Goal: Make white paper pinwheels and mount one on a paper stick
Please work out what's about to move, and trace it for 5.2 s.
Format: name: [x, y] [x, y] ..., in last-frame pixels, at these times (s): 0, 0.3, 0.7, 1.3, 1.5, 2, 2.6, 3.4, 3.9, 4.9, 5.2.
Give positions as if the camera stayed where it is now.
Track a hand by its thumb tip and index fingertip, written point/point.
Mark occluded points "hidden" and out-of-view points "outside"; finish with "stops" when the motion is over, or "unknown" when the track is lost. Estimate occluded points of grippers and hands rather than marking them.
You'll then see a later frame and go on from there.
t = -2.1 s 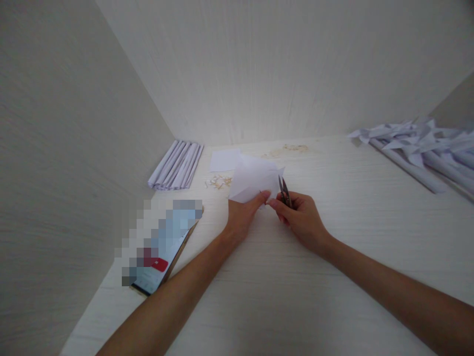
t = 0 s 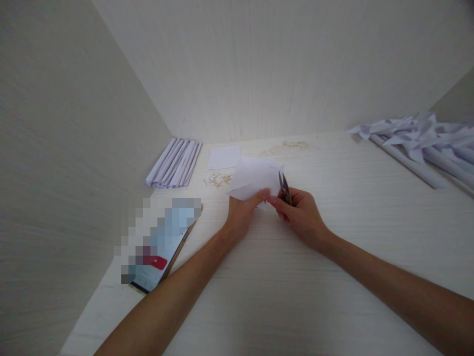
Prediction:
white paper square with diagonal cuts: [256, 177] [255, 177] [255, 177] [255, 177] [255, 176] [256, 177] [255, 177] [235, 173] [229, 172] [234, 174] [234, 175]
metal thread snips: [285, 189] [285, 189] [286, 189] [285, 189] [285, 189] [285, 190] [285, 190] [279, 193] [269, 211] stops
left hand: [268, 190]/[263, 183] [268, 190]/[263, 183] [269, 190]/[263, 182] [268, 189]/[263, 182] [268, 189]/[262, 181] [268, 189]/[262, 179] [269, 190]/[264, 181] [253, 179]/[251, 182] [248, 177]/[245, 181] [252, 179]/[248, 178] [252, 179]/[249, 182]
right hand: [268, 197]/[281, 209] [267, 197]/[280, 209] [267, 197]/[281, 209] [267, 198]/[280, 208] [268, 198]/[279, 208] [267, 200]/[280, 208] [267, 200]/[280, 208] [276, 187]/[265, 194] [259, 207]/[256, 212] [259, 207]/[258, 214] [259, 208]/[260, 214]

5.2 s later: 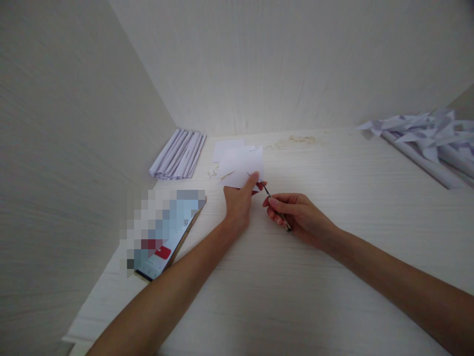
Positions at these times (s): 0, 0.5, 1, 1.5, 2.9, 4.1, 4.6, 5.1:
white paper square with diagonal cuts: [241, 167] [238, 166] [257, 168] [267, 172] [257, 166] [265, 170] [266, 170] [270, 173]
metal thread snips: [276, 208] [273, 207] [299, 193] [298, 192] [305, 191] [299, 192] stops
left hand: [258, 172]/[255, 175] [257, 171]/[249, 169] [276, 181]/[266, 168] [254, 170]/[254, 170] [269, 177]/[264, 167] [275, 181]/[270, 180] [276, 182]/[271, 177] [279, 186]/[272, 180]
right hand: [266, 201]/[266, 208] [264, 207]/[265, 210] [272, 197]/[275, 194] [273, 194]/[281, 195] [283, 190]/[288, 198] [269, 199]/[276, 199] [273, 191]/[278, 197] [273, 191]/[282, 203]

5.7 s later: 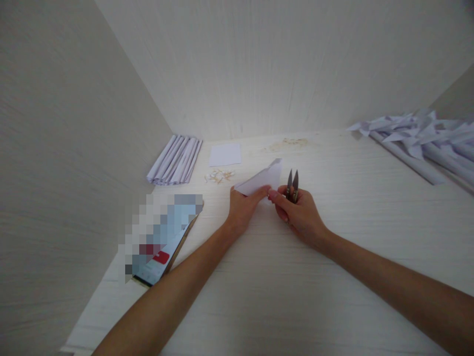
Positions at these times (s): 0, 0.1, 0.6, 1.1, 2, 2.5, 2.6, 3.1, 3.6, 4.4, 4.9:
white paper square with diagonal cuts: [262, 180] [261, 178] [260, 177] [262, 178] [261, 176] [263, 178] [262, 178] [233, 169] stops
metal thread snips: [292, 189] [291, 189] [291, 190] [292, 189] [291, 189] [293, 188] [293, 188] [267, 208] stops
left hand: [270, 186]/[266, 185] [270, 185]/[266, 185] [270, 186]/[265, 178] [272, 187]/[266, 179] [270, 186]/[266, 179] [271, 186]/[265, 177] [270, 185]/[264, 179] [247, 174]/[245, 176] stops
right hand: [269, 190]/[274, 202] [269, 190]/[274, 202] [267, 192]/[274, 200] [267, 194]/[276, 202] [267, 194]/[275, 199] [267, 195]/[278, 199] [268, 194]/[277, 197] [259, 203]/[252, 201] [260, 202]/[257, 205] stops

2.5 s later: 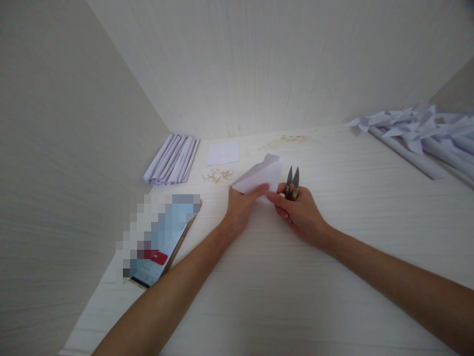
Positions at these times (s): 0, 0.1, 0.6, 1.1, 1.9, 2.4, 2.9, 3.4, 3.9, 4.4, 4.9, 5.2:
white paper square with diagonal cuts: [261, 176] [260, 176] [231, 168] [232, 168] [233, 168] [233, 168] [233, 169] [271, 184] [268, 180] [268, 180] [266, 178] [251, 173]
metal thread snips: [292, 186] [292, 186] [265, 207] [265, 208] [268, 208] [268, 208] [279, 189] [269, 131] [262, 143] [261, 144] [262, 143] [267, 144]
left hand: [269, 185]/[263, 175] [268, 184]/[262, 177] [245, 172]/[243, 174] [247, 173]/[246, 174] [249, 173]/[245, 174] [249, 173]/[245, 173] [250, 175]/[246, 176] [279, 199]/[280, 192] [276, 195]/[277, 187] [276, 194]/[277, 184] [274, 191]/[275, 184] [264, 183]/[262, 173]
right hand: [266, 194]/[277, 198] [266, 192]/[275, 196] [257, 202]/[250, 200] [258, 200]/[255, 204] [259, 201]/[257, 204] [259, 201]/[256, 206] [277, 181]/[271, 177] [267, 135]/[267, 137] [261, 145]/[260, 146] [261, 146]/[260, 146] [260, 145]/[260, 144] [271, 131]/[272, 133]

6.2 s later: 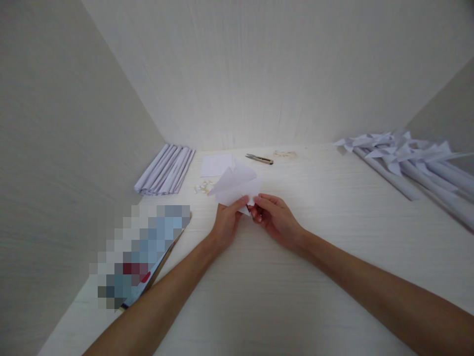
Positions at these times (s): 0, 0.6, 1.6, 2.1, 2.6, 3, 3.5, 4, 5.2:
left hand: [251, 197]/[251, 204] [249, 197]/[246, 194] [245, 193]/[241, 192] [250, 197]/[247, 193] [247, 194]/[243, 192] [244, 191]/[241, 189] [242, 191]/[241, 192] [245, 193]/[243, 190] [247, 195]/[244, 195]
right hand: [252, 198]/[254, 208] [248, 205]/[254, 210] [248, 207]/[251, 208] [248, 207]/[261, 214] [251, 198]/[257, 207] [246, 207]/[249, 214] [262, 191]/[271, 200] [251, 199]/[256, 210] [247, 206]/[252, 215]

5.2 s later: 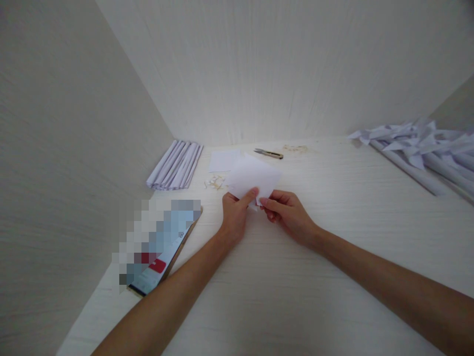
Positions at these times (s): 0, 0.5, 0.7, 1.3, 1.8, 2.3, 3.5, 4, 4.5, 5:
left hand: [259, 188]/[256, 189] [261, 190]/[259, 190] [263, 191]/[260, 188] [257, 187]/[253, 184] [254, 185]/[250, 183] [256, 185]/[252, 182] [249, 182]/[247, 181] [265, 192]/[259, 184] [260, 189]/[254, 177] [258, 187]/[251, 177]
right hand: [259, 200]/[264, 209] [262, 205]/[263, 204] [264, 207]/[263, 202] [258, 209]/[260, 205] [256, 208]/[263, 210] [257, 202]/[262, 203] [257, 204]/[260, 207] [269, 187]/[275, 195] [258, 199]/[267, 209] [256, 210]/[262, 210]

